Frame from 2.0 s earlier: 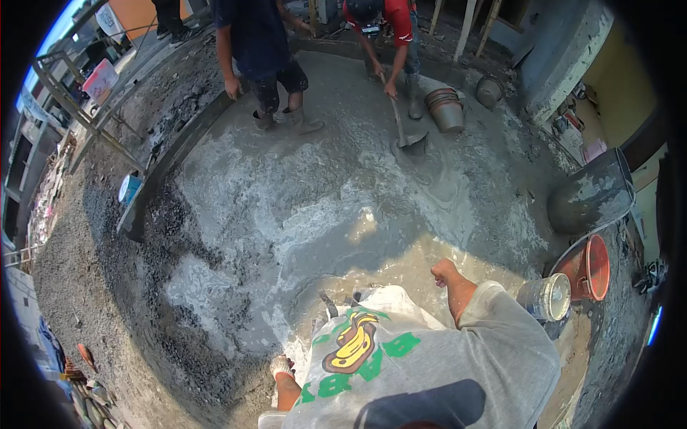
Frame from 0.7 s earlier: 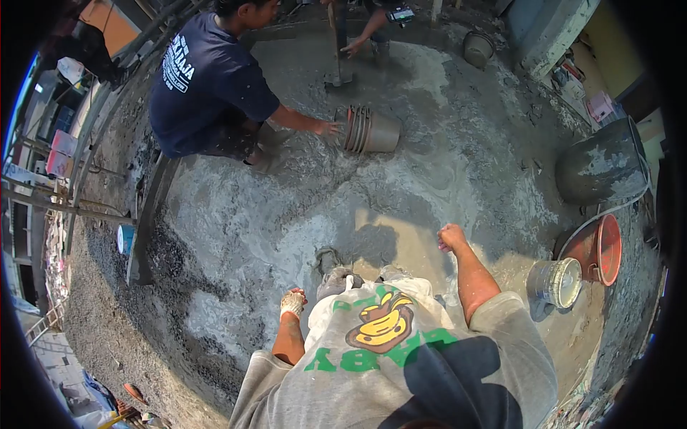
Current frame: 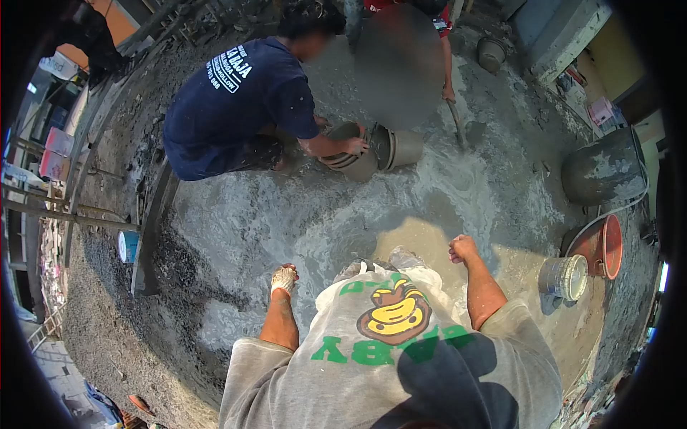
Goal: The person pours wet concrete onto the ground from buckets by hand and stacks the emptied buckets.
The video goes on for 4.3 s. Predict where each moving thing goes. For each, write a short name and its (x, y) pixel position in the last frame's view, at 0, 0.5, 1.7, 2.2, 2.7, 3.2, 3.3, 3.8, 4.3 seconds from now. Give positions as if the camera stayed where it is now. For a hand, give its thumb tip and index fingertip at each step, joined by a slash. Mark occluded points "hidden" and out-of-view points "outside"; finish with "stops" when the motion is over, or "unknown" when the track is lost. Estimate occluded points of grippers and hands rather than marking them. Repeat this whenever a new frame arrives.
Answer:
grey-orange bucket with green handle grip: hidden (345, 146) (344, 134) (379, 179) (418, 174) (400, 178) (397, 179) (380, 186) (316, 170)
grey bucket with wire handle: hidden (359, 153) (357, 155) (381, 209) (409, 239) (441, 239) stops
left hand: (293, 266)/(294, 265) (295, 268)/(296, 268) (269, 180)/(269, 179) (346, 174)/(340, 171) (391, 164)/(382, 170) (403, 186)/(393, 193) (396, 182)/(388, 190) (354, 188)/(347, 196) (281, 183)/(275, 191)
right hand: (451, 244)/(451, 243) (449, 255)/(448, 255) (344, 144)/(350, 151) (387, 204)/(388, 210) (434, 239)/(432, 246) (406, 209)/(424, 208) (408, 211)/(423, 207) (380, 205)/(393, 197) (310, 198)/(326, 189)

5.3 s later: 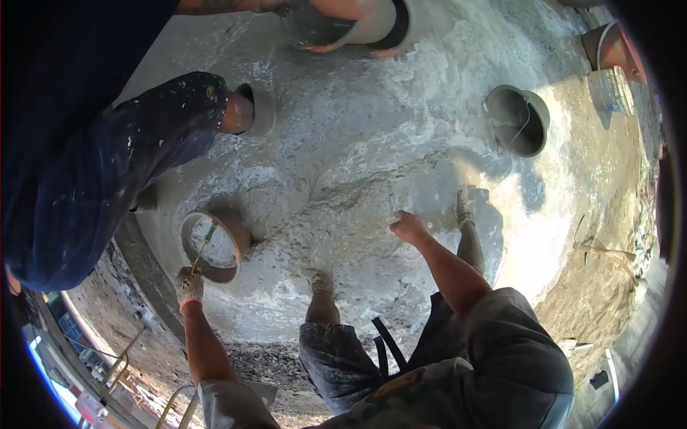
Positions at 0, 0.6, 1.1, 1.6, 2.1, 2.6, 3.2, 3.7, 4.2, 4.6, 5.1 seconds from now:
grey-orange bucket with green handle grip: (215, 245) (281, 199) (281, 199) hidden hidden hidden hidden hidden hidden hidden hidden
grey bucket with wire handle: (517, 120) (519, 116) (480, 117) (455, 95) (361, 112) (266, 195) (298, 174) (278, 100) (278, 100) hidden hidden
grey bucket with pale rope handle: (327, 21) (327, 21) (327, 21) (327, 21) (327, 21) (327, 21) (327, 21) (327, 21) (292, 6) outside outside
left hand: (198, 268)/(194, 273) (532, 136)/(521, 129) (490, 126)/(477, 123) (468, 123)/(457, 126) (306, 159)/(311, 178) (254, 254)/(257, 272) (283, 187)/(260, 172) (317, 12)/(290, 11) (222, 2)/(206, 14) outside outside
right hand: (394, 226)/(397, 214) (538, 128)/(544, 124) (517, 112)/(509, 122) (495, 85)/(498, 98) (383, 92)/(402, 92) (286, 169)/(299, 162) (447, 161)/(448, 168) (415, 47)/(415, 67) outside/(327, 1) outside outside

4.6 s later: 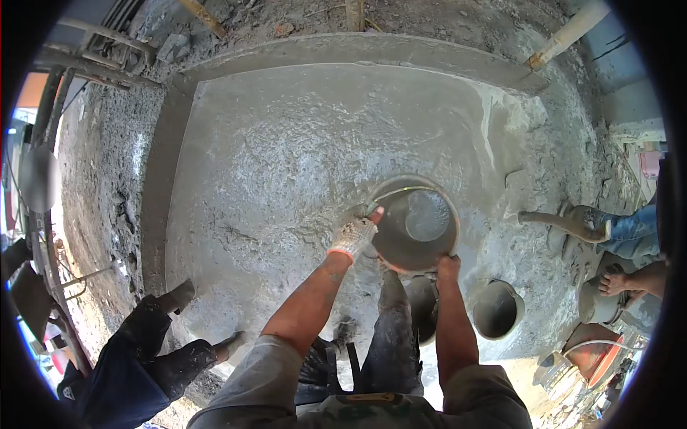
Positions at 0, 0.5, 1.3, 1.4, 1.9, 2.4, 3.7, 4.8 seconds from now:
grey bucket with pale rope handle: (414, 223) (454, 154) (241, 200) (234, 216) (265, 213) (265, 213) hidden hidden
grey bucket with orange-patched rim: (423, 309) (423, 309) (423, 309) (423, 309) (431, 310) (506, 203) (212, 203) hidden
grey cement-coated bucket: (497, 309) (497, 309) (497, 309) (497, 309) (497, 309) (497, 309) (497, 309) (482, 310)
left hand: (380, 211)/(370, 212) (408, 174)/(403, 184) (212, 215)/(205, 230) (206, 229)/(199, 239) (317, 225)/(308, 202) (476, 167)/(471, 179) (194, 205)/(193, 215) (464, 267)/(465, 245)
right hand: (439, 253)/(441, 247) (446, 185)/(472, 180) (296, 228)/(304, 208) (368, 250)/(384, 234) (450, 332)/(449, 339) (524, 227)/(526, 237) (244, 226)/(256, 221) (500, 329)/(496, 334)

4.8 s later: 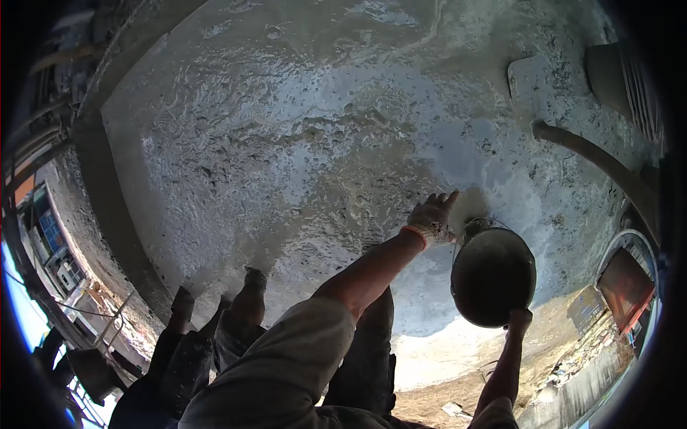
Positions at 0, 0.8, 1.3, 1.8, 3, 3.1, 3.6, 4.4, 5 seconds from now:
grey cement-coated bucket: (493, 276) (251, 45) (151, 200) (148, 256) hidden hidden hidden hidden hidden
orange bucket with yellow handle: hidden hidden hidden hidden hidden outside outside (151, 128) (196, 49)
left hand: (454, 231)/(453, 195) (203, 128)/(219, 141) (115, 255)/(124, 264) (130, 272)/(132, 274) (352, 14)/(329, 8) (397, 15)/outside (429, 31)/(416, 28) (150, 150)/(169, 153) (187, 92)/(208, 99)
right hand: (516, 306)/(510, 312) (265, 83)/(265, 47) (172, 222)/(178, 196) (241, 259)/(255, 245) (612, 43)/(621, 66) outside/(596, 20) outside (174, 105)/(172, 78) (236, 62)/(241, 27)

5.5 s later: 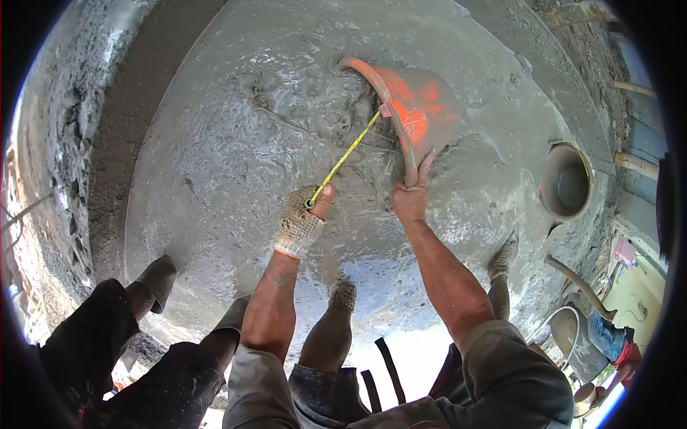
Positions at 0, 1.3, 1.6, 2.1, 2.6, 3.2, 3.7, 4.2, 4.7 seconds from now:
orange bucket with yellow handle: (566, 180) (573, 185) (580, 172) (543, 132) (401, 90) (314, 188) (523, 215) hidden hidden
orange bucket with yellow handle: hidden hidden (580, 183) (565, 184) (565, 184) (565, 184) (567, 186) (553, 204) (545, 176)
nested grey buckets: hidden hidden hidden hidden hidden hidden hidden (589, 188) (573, 195)
left hand: (333, 187)/(324, 208) (571, 158)/(569, 146) (574, 179)/(563, 180) (529, 125)/(509, 129) (327, 153)/(325, 181) (210, 179)/(195, 195) (507, 141)/(502, 122) (552, 168)/(547, 160) (522, 181)/(507, 188)
right hand: (403, 181)/(437, 150) (574, 216)/(577, 223) (579, 190)/(585, 191) (528, 156)/(547, 169) (403, 151)/(440, 124) (352, 242)/(345, 202) (573, 212)/(579, 215) (565, 227)/(574, 225) (532, 210)/(554, 207)

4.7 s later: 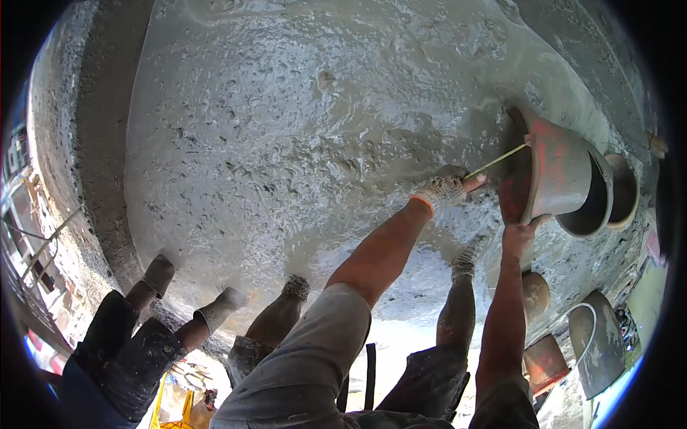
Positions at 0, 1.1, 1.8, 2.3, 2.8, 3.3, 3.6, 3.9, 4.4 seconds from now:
orange bucket with yellow handle: (542, 166) (172, 235) hidden hidden hidden hidden hidden hidden hidden
nested grey buckets: (588, 195) (588, 195) (601, 203) (606, 210) (592, 195) (590, 176) (584, 173) stops
left hand: (485, 183)/(466, 189) (126, 265)/(129, 253) (545, 150)/(537, 122) (573, 219)/(561, 219) (572, 207)/(556, 204) (595, 192)/(570, 194) (580, 196)/(564, 195) (573, 205)/(565, 198) (551, 222)/(546, 212)
right hand: (515, 216)/(551, 215) (215, 277)/(225, 261) (590, 232)/(597, 235) (584, 231)/(585, 238) (572, 227)/(570, 227) (572, 203)/(579, 199) (565, 204)/(573, 201) (563, 207)/(571, 205) (579, 182)/(582, 185)

